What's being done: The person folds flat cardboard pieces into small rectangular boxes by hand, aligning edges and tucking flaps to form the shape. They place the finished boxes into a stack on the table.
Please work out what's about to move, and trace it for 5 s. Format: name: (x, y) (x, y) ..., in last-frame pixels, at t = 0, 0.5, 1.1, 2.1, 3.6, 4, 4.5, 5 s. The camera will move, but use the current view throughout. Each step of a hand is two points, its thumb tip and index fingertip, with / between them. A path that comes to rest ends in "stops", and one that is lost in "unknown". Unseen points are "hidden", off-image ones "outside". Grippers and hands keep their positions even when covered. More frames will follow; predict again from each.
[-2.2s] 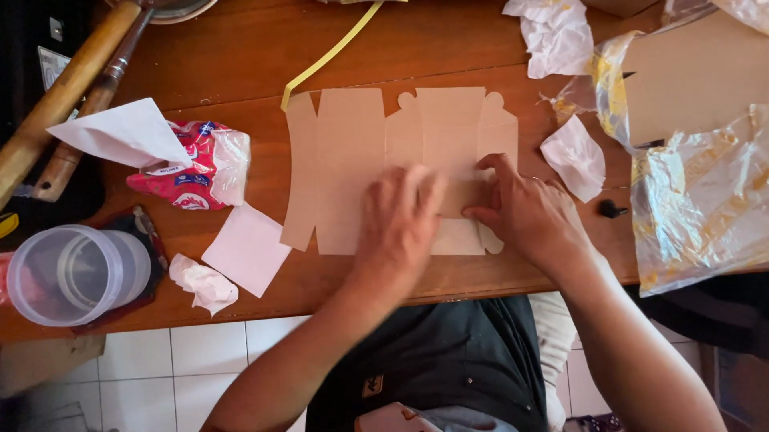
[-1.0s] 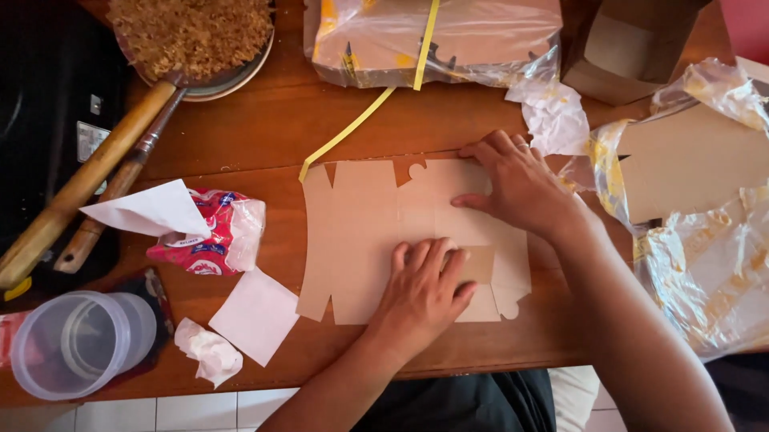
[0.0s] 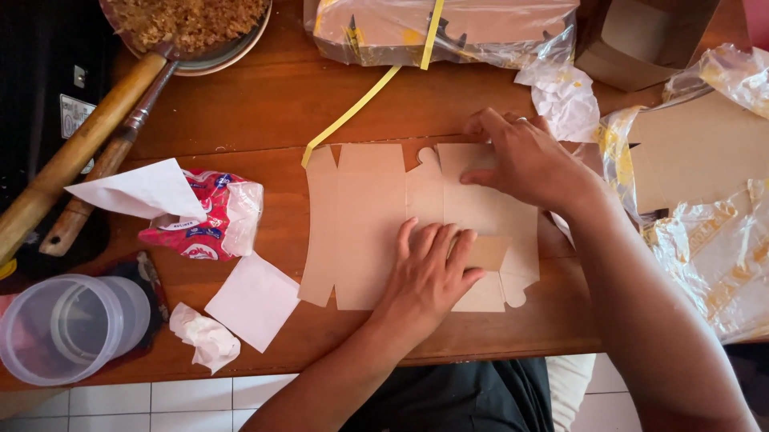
left hand: (482, 268)/(470, 235) (478, 266)/(466, 232) (497, 255)/(474, 193) (494, 255)/(466, 197) (506, 268)/(512, 261) (516, 289)/(505, 283) (516, 299)/(514, 278) (511, 297)/(510, 278)
right hand: (463, 182)/(473, 136) (478, 201)/(470, 199) (501, 208)/(504, 168) (523, 179)/(525, 187) (524, 310)/(533, 269) (526, 288)/(518, 281) (514, 267)/(544, 254) (535, 287)/(565, 259)

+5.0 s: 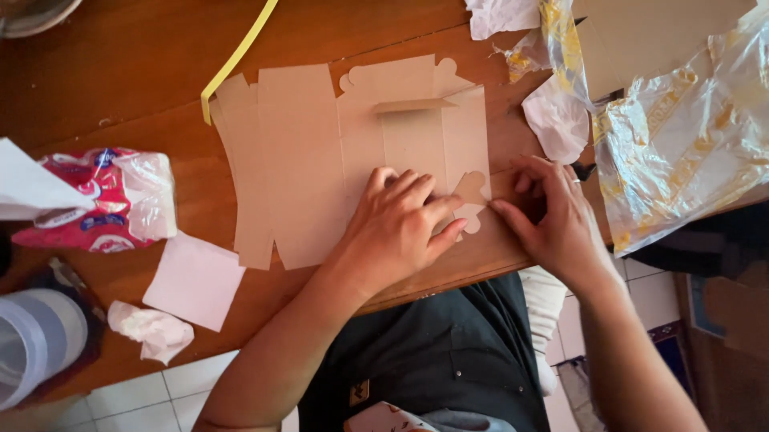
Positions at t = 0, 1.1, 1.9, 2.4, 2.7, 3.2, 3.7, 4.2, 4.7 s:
brown die-cut cardboard box blank: (358, 162) (355, 164) (367, 164) (366, 162) (365, 167) (348, 171) (340, 168) (342, 166) (350, 159)
left hand: (461, 224)/(458, 204) (354, 132)/(365, 88) (364, 147)/(372, 120) (366, 163)/(360, 125) (380, 270)/(368, 216) (369, 241)/(349, 216) (394, 253)/(354, 214) (351, 223)/(348, 227) (358, 218)/(349, 214)
right hand: (489, 208)/(517, 172) (400, 131)/(399, 131) (400, 157)/(401, 135) (394, 150)/(400, 133) (387, 134)/(391, 133) (393, 272)/(364, 205) (423, 217)/(390, 209) (401, 259)/(392, 241) (389, 199)/(392, 187)

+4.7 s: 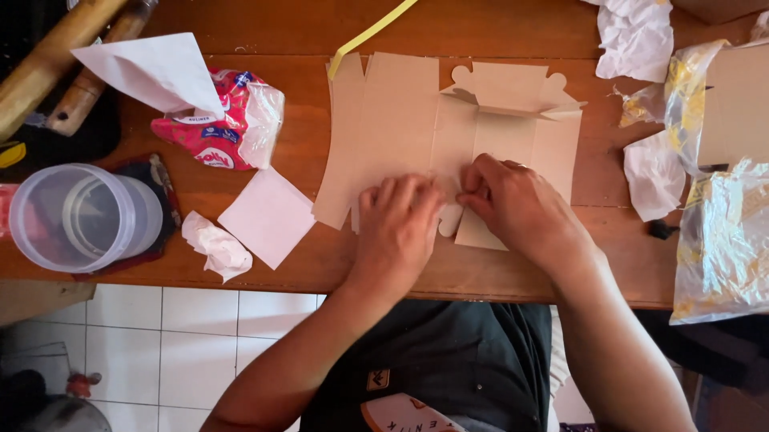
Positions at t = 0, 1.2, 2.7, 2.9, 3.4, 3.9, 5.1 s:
brown die-cut cardboard box blank: (452, 150) (457, 153) (470, 157) stops
left hand: (441, 207)/(437, 199) (379, 228)/(385, 220) (369, 211)/(370, 192) (342, 229)/(358, 186) (362, 237)/(359, 214) (364, 221)/(359, 216) (371, 121)/(364, 70)
right hand: (471, 199)/(478, 188) (477, 207)/(475, 198) (429, 197)/(418, 169) (433, 200)/(416, 172) (432, 220)/(421, 190) (435, 205)/(440, 200) (436, 209)/(425, 170)

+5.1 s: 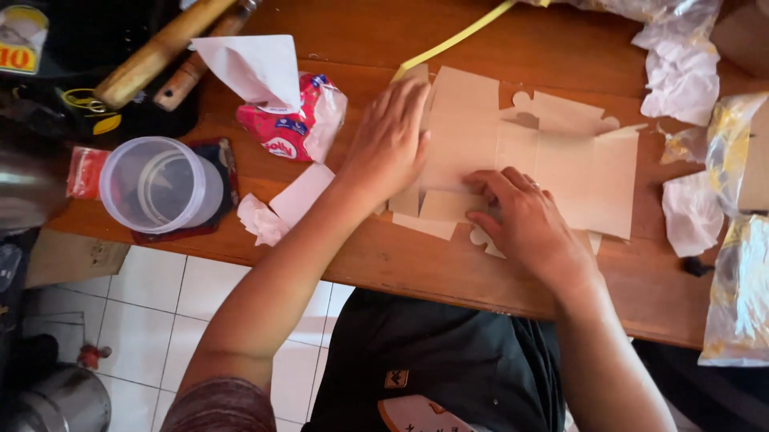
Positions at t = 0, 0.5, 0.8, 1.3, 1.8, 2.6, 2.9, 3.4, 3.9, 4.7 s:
left hand: (424, 132)/(426, 85) (427, 124)/(417, 99) (426, 122)/(417, 92) (425, 154)/(430, 114) (433, 109)/(441, 92) (452, 122)/(457, 82) (462, 112)/(456, 83) (474, 157)/(475, 130) (464, 158)/(471, 137) (459, 155)/(490, 123)
right hand: (475, 218)/(469, 182) (474, 216)/(471, 181) (475, 216)/(473, 180) (477, 216)/(471, 178) (472, 219)/(470, 175) (472, 217)/(473, 173) (473, 218)/(473, 173) (472, 220)/(475, 174) (493, 153)/(476, 127) (568, 164)/(575, 139)

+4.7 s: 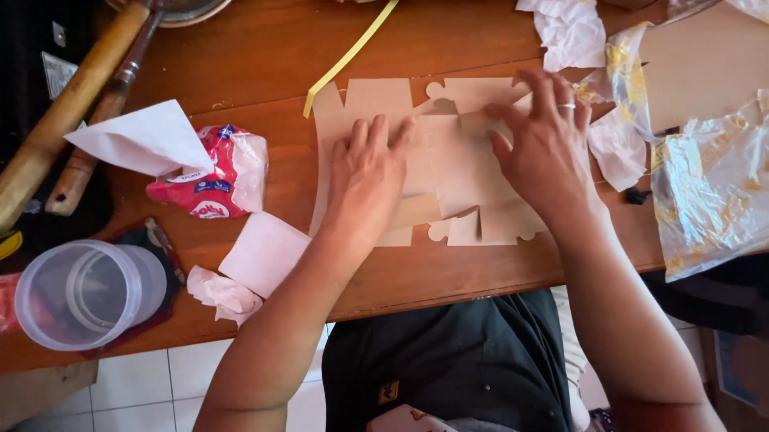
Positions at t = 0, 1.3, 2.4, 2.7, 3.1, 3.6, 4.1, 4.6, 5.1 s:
brown die-cut cardboard box blank: (457, 162) (490, 100) (485, 120) (486, 121) (486, 129) (486, 120) (461, 163) (458, 162) (473, 138)
left hand: (391, 160)/(409, 121) (447, 169)/(449, 152) (449, 170)/(427, 139) (470, 220)/(478, 186) (463, 214)/(446, 184) (405, 197)/(402, 148) (383, 227)/(400, 218) (374, 224)/(408, 201) (401, 200)/(386, 216)
right hand: (493, 137)/(492, 113) (548, 146)/(616, 88) (514, 186)/(539, 163) (488, 199)/(482, 189) (506, 211)/(506, 193) (537, 204)/(540, 189) (545, 256)/(525, 237) (561, 218)/(512, 185) (512, 193)/(515, 187)

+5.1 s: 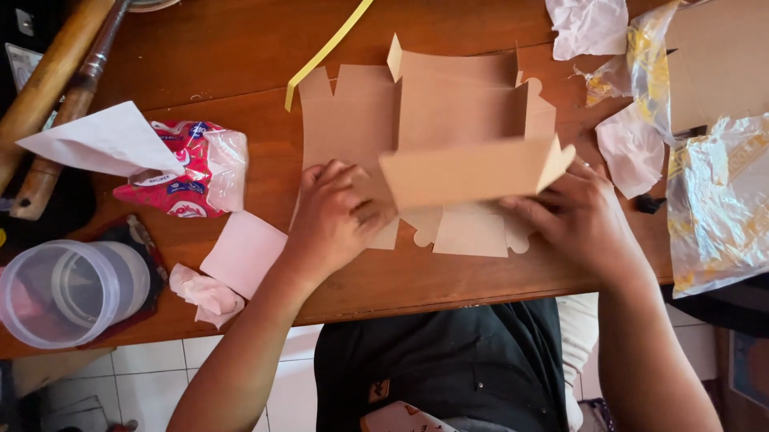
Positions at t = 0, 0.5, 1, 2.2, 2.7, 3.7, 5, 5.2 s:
brown die-cut cardboard box blank: (466, 144) (460, 129) (456, 125) (460, 135) (464, 184) (470, 113) stops
left hand: (387, 209)/(370, 226) (414, 183)/(368, 173) (418, 167)/(344, 110) (385, 209)/(355, 134) (393, 242)/(413, 230) (414, 177)/(389, 161) (415, 214)/(418, 177) (405, 197)/(382, 145)
right hand: (507, 205)/(511, 198) (498, 188)/(526, 178) (483, 171)/(584, 111) (557, 204)/(569, 215) (549, 228)/(523, 190) (522, 167)/(557, 178) (515, 195)/(515, 180) (536, 178)/(564, 138)

